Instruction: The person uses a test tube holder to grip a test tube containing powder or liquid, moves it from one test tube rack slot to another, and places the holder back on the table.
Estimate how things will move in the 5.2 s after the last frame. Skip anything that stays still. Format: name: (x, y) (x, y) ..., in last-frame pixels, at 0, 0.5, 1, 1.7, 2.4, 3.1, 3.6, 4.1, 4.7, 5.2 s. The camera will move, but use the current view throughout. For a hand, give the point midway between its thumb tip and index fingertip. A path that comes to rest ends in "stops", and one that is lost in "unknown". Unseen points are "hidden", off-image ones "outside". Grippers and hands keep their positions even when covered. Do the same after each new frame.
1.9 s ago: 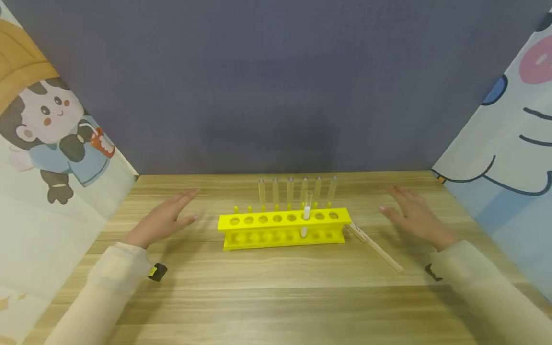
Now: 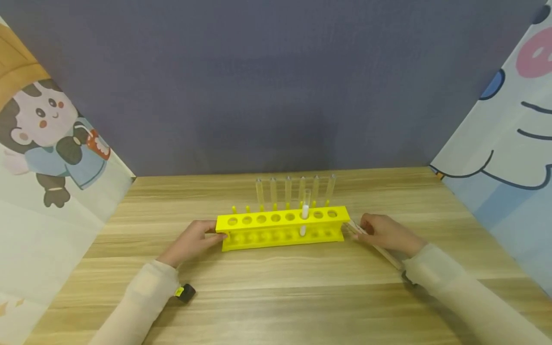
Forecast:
wooden test tube holder: (373, 244) (373, 243) (375, 241) (385, 209) (388, 201) (380, 201) (372, 201) (362, 196) (353, 191) (344, 190)
right hand: (362, 236) (364, 238) (367, 235) (381, 211) (385, 201) (377, 203) (368, 204) (359, 201) (348, 195) (340, 195)

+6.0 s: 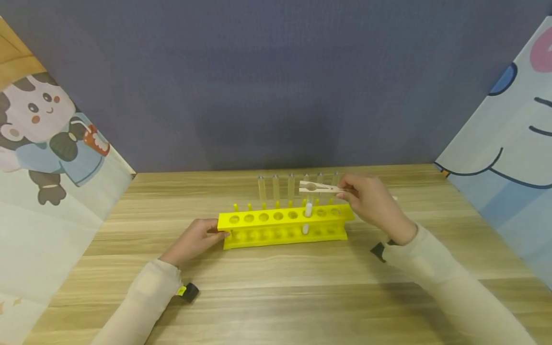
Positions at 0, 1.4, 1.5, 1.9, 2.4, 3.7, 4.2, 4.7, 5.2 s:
wooden test tube holder: (345, 192) (343, 198) (343, 198) (343, 199) (341, 200) (337, 205) stops
right hand: (341, 197) (339, 202) (339, 202) (340, 203) (339, 206) (335, 209) (334, 211) stops

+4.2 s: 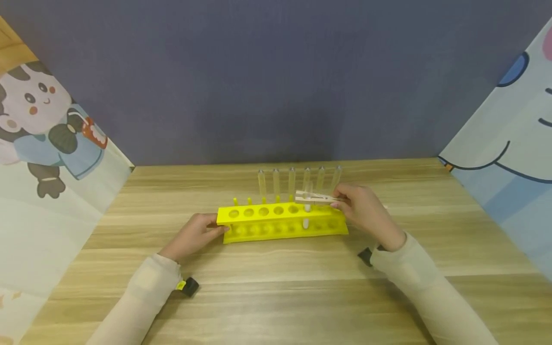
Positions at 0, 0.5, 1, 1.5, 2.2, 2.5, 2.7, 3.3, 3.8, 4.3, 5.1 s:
wooden test tube holder: (339, 200) (339, 201) (339, 203) (338, 204) (338, 202) (340, 201) (340, 201) (343, 195) (348, 190) (351, 183) (349, 176)
test tube with white powder: (308, 206) (308, 206) (308, 206) (308, 206) (307, 204) (308, 203) (308, 201) (311, 195) (315, 189) (316, 183) (313, 177)
right hand: (337, 206) (337, 206) (335, 208) (334, 209) (334, 208) (335, 207) (335, 206) (339, 200) (343, 194) (345, 188) (343, 179)

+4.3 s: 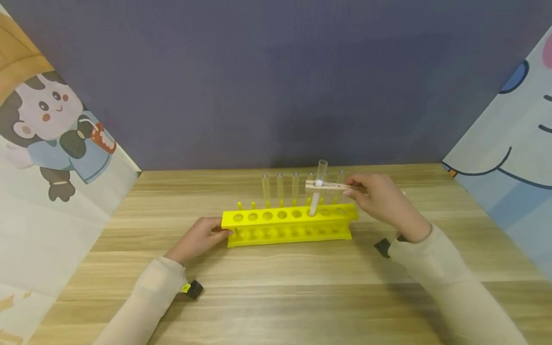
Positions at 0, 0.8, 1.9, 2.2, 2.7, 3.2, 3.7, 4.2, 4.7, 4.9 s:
wooden test tube holder: (353, 188) (350, 181) (338, 183) (337, 185) (335, 188) (334, 190) (331, 193) (331, 195) (329, 200) (329, 201)
test tube with white powder: (317, 188) (314, 181) (302, 184) (302, 186) (301, 190) (300, 191) (297, 194) (298, 197) (297, 201) (297, 203)
right hand: (347, 193) (345, 183) (332, 186) (331, 188) (329, 192) (327, 195) (326, 198) (324, 200) (324, 205) (323, 206)

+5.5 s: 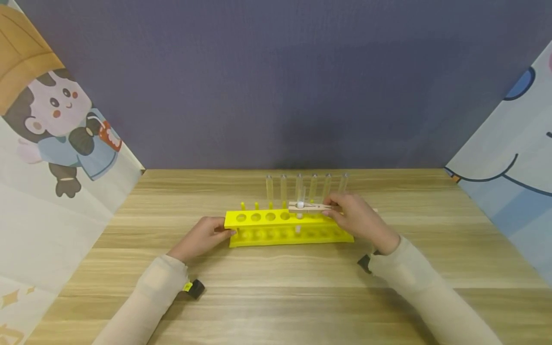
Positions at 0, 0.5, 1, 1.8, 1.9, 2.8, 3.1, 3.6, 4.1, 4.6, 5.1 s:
wooden test tube holder: (332, 208) (333, 209) (332, 210) (330, 210) (330, 209) (334, 199) (335, 196) (336, 195) stops
right hand: (326, 213) (327, 215) (325, 216) (324, 217) (324, 216) (328, 205) (329, 202) (330, 201) stops

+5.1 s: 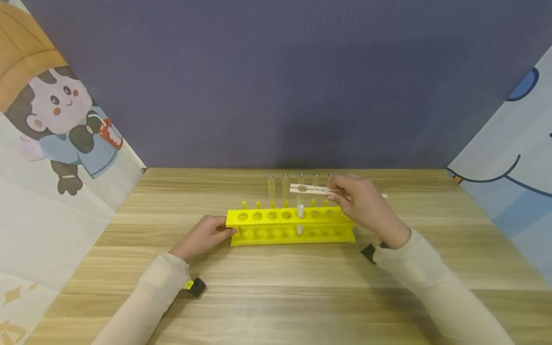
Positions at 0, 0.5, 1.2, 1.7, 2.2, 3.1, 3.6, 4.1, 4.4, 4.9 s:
wooden test tube holder: (337, 192) (338, 192) (341, 192) (355, 197) (372, 203) (391, 217) (403, 219) (410, 227) (410, 231) (403, 235)
right hand: (332, 198) (333, 199) (336, 197) (350, 201) (368, 206) (390, 221) (402, 223) (409, 230) (409, 235) (403, 238)

